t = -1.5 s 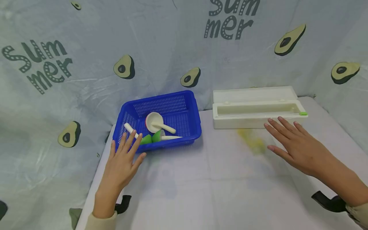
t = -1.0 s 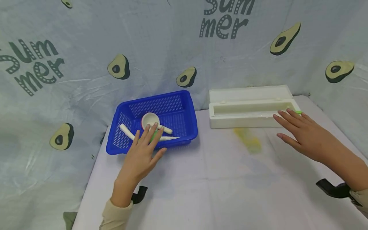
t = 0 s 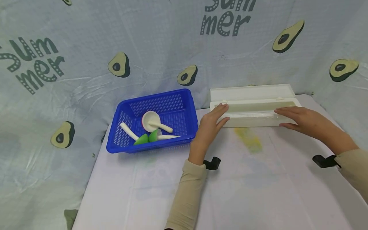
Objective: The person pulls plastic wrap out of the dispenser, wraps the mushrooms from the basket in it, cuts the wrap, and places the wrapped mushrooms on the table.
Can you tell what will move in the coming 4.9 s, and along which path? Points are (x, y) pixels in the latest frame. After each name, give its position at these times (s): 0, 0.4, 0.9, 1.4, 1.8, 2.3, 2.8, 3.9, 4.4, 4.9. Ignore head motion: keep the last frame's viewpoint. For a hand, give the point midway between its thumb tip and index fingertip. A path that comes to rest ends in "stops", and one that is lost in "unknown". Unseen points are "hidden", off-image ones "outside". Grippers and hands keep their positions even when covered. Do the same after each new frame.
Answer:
white plastic wrap dispenser box: (254, 108) (254, 108) (254, 107) (253, 105) (258, 102) (262, 102) (267, 102) stops
clear plastic wrap sheet: (254, 116) (254, 116) (253, 114) (253, 111) (258, 109) (263, 106) (269, 104) (270, 95) stops
left hand: (226, 112) (225, 112) (224, 113) (226, 112) (232, 110) (237, 104) (239, 104) (239, 88) (238, 90) (237, 91)
right hand: (277, 120) (277, 120) (274, 116) (272, 110) (278, 109) (289, 106) (299, 102) (300, 85) (300, 86) (302, 88)

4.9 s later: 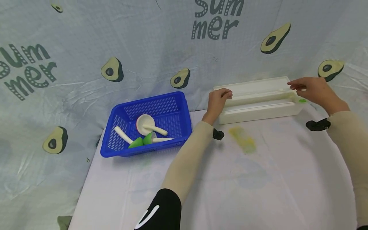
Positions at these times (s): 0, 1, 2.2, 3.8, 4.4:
clear plastic wrap sheet: (261, 96) (262, 96) (262, 96) (270, 72) hidden
left hand: (229, 92) (230, 93) (229, 95) (228, 54) unknown
right hand: (291, 88) (294, 90) (294, 91) (327, 29) unknown

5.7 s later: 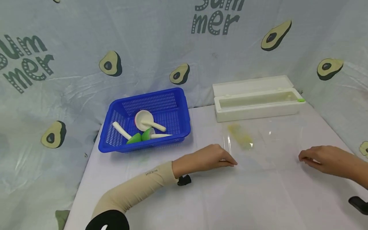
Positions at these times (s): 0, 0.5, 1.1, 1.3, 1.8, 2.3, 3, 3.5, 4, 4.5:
clear plastic wrap sheet: (265, 139) (264, 141) (259, 143) (259, 143) (261, 144) stops
large green-capped toy mushroom: (128, 135) (128, 135) (128, 135) (128, 135) (128, 135) (130, 136) (130, 138) (127, 128) (135, 116) (184, 115)
left hand: (232, 165) (230, 176) (212, 165) (196, 163) (159, 148) (133, 136) (133, 140) (130, 129) (136, 116) (187, 115)
right hand: (302, 162) (304, 173) (288, 163) (287, 165) (289, 167) (290, 168) (289, 169) (290, 169) (289, 166) (291, 170)

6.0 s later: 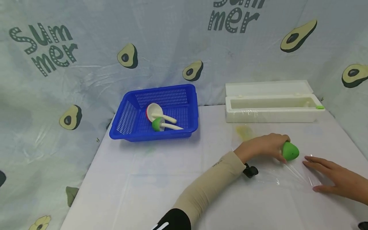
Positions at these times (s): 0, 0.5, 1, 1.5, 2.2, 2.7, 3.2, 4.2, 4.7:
clear plastic wrap sheet: (271, 152) (273, 152) (273, 151) (273, 153) (275, 153) (275, 152) (277, 140) (265, 127) (264, 124)
large green-capped toy mushroom: (286, 151) (279, 160) (278, 164) (277, 144) (277, 152) (275, 152) (275, 152) (269, 129) (267, 129)
left hand: (285, 153) (271, 145) (253, 156) (251, 151) (245, 165) (233, 170) (239, 144) (230, 125) (236, 120)
right hand: (301, 177) (303, 177) (301, 179) (303, 181) (311, 190) (316, 188) (312, 161) (297, 130) (285, 120)

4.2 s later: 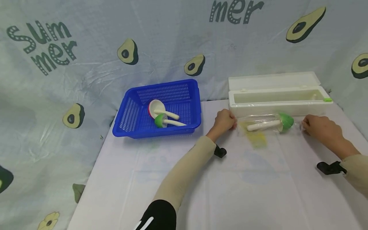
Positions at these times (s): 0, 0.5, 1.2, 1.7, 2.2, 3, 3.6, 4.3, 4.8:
clear plastic wrap sheet: (269, 123) (269, 120) (271, 121) (270, 122) (269, 122) (269, 120) (269, 119) (278, 104) (276, 98)
large green-capped toy mushroom: (274, 124) (272, 125) (274, 123) (273, 124) (272, 124) (273, 122) (273, 121) (282, 100) (281, 95)
left hand: (234, 121) (239, 116) (255, 128) (255, 129) (254, 130) (253, 127) (254, 126) (259, 104) (262, 98)
right hand: (302, 125) (291, 115) (280, 125) (276, 123) (280, 125) (278, 123) (278, 121) (291, 103) (296, 95)

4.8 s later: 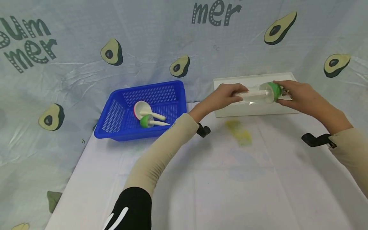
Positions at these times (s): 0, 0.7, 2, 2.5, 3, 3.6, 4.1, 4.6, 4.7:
clear plastic wrap sheet: (257, 96) (260, 102) (256, 95) (255, 95) (254, 94) (260, 79) (265, 62) (266, 79) (264, 87)
large green-capped toy mushroom: (261, 93) (263, 101) (263, 93) (263, 94) (264, 94) (267, 72) (275, 42) (275, 70) (274, 84)
left hand: (243, 96) (243, 98) (238, 99) (233, 97) (233, 93) (244, 76) (247, 47) (247, 71) (245, 84)
right hand: (275, 92) (279, 94) (270, 93) (270, 95) (271, 94) (272, 70) (284, 41) (284, 71) (281, 84)

